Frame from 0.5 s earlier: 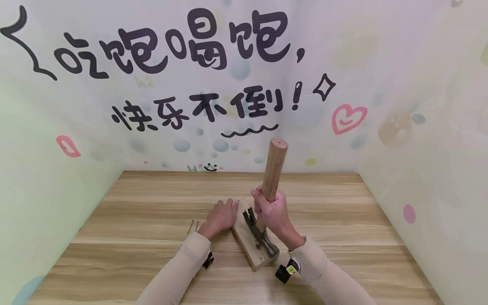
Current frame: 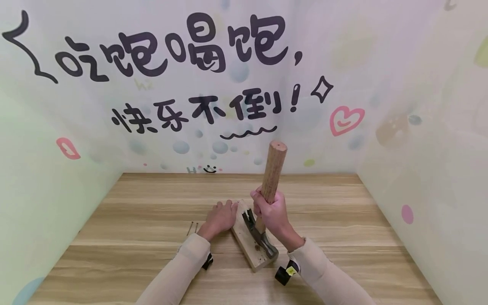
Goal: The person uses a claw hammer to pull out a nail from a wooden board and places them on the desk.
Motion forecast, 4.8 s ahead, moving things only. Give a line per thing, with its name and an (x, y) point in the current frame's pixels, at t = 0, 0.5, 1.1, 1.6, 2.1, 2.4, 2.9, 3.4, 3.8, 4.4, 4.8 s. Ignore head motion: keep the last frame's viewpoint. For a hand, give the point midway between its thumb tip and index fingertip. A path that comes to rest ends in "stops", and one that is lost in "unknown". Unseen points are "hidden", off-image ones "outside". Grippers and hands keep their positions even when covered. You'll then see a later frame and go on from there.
claw hammer with wooden handle: (267, 200) (267, 200) (273, 195) (275, 193) (275, 193) (274, 194) (273, 195) (272, 197) (272, 199) (270, 202) (269, 203)
small metal nail: (246, 213) (247, 217) (249, 218) (247, 219) (246, 218) (245, 219) (246, 218) (245, 220) (244, 221) (227, 213) (210, 212)
left hand: (234, 204) (233, 204) (232, 202) (235, 204) (241, 212) (248, 221) (249, 228) (246, 227) (244, 224) (229, 217) (214, 215)
right hand: (253, 197) (252, 195) (258, 193) (261, 191) (261, 191) (261, 191) (260, 194) (259, 195) (258, 196) (257, 200) (256, 201)

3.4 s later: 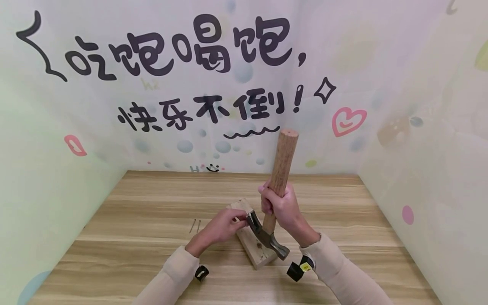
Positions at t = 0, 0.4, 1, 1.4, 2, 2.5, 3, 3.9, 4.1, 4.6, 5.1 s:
claw hammer with wooden handle: (275, 195) (275, 196) (273, 200) (272, 201) (270, 201) (270, 201) (272, 201) (274, 200) (274, 201) (279, 202) (282, 202)
small metal nail: (249, 216) (248, 217) (231, 210) (214, 209) (188, 215) (189, 220) (188, 220) (190, 220) (190, 221) (189, 223) (189, 226)
left hand: (249, 224) (247, 222) (232, 215) (217, 213) (191, 219) (190, 223) (190, 223) (191, 223) (191, 223) (221, 203) (240, 199)
right hand: (262, 193) (261, 194) (260, 197) (259, 199) (256, 200) (256, 202) (257, 202) (259, 202) (260, 202) (264, 201) (269, 201)

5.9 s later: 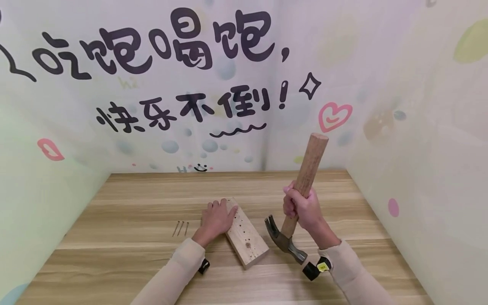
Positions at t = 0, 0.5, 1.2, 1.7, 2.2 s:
claw hammer with wooden handle: (299, 197) (305, 202) (303, 204) (300, 206) (298, 209)

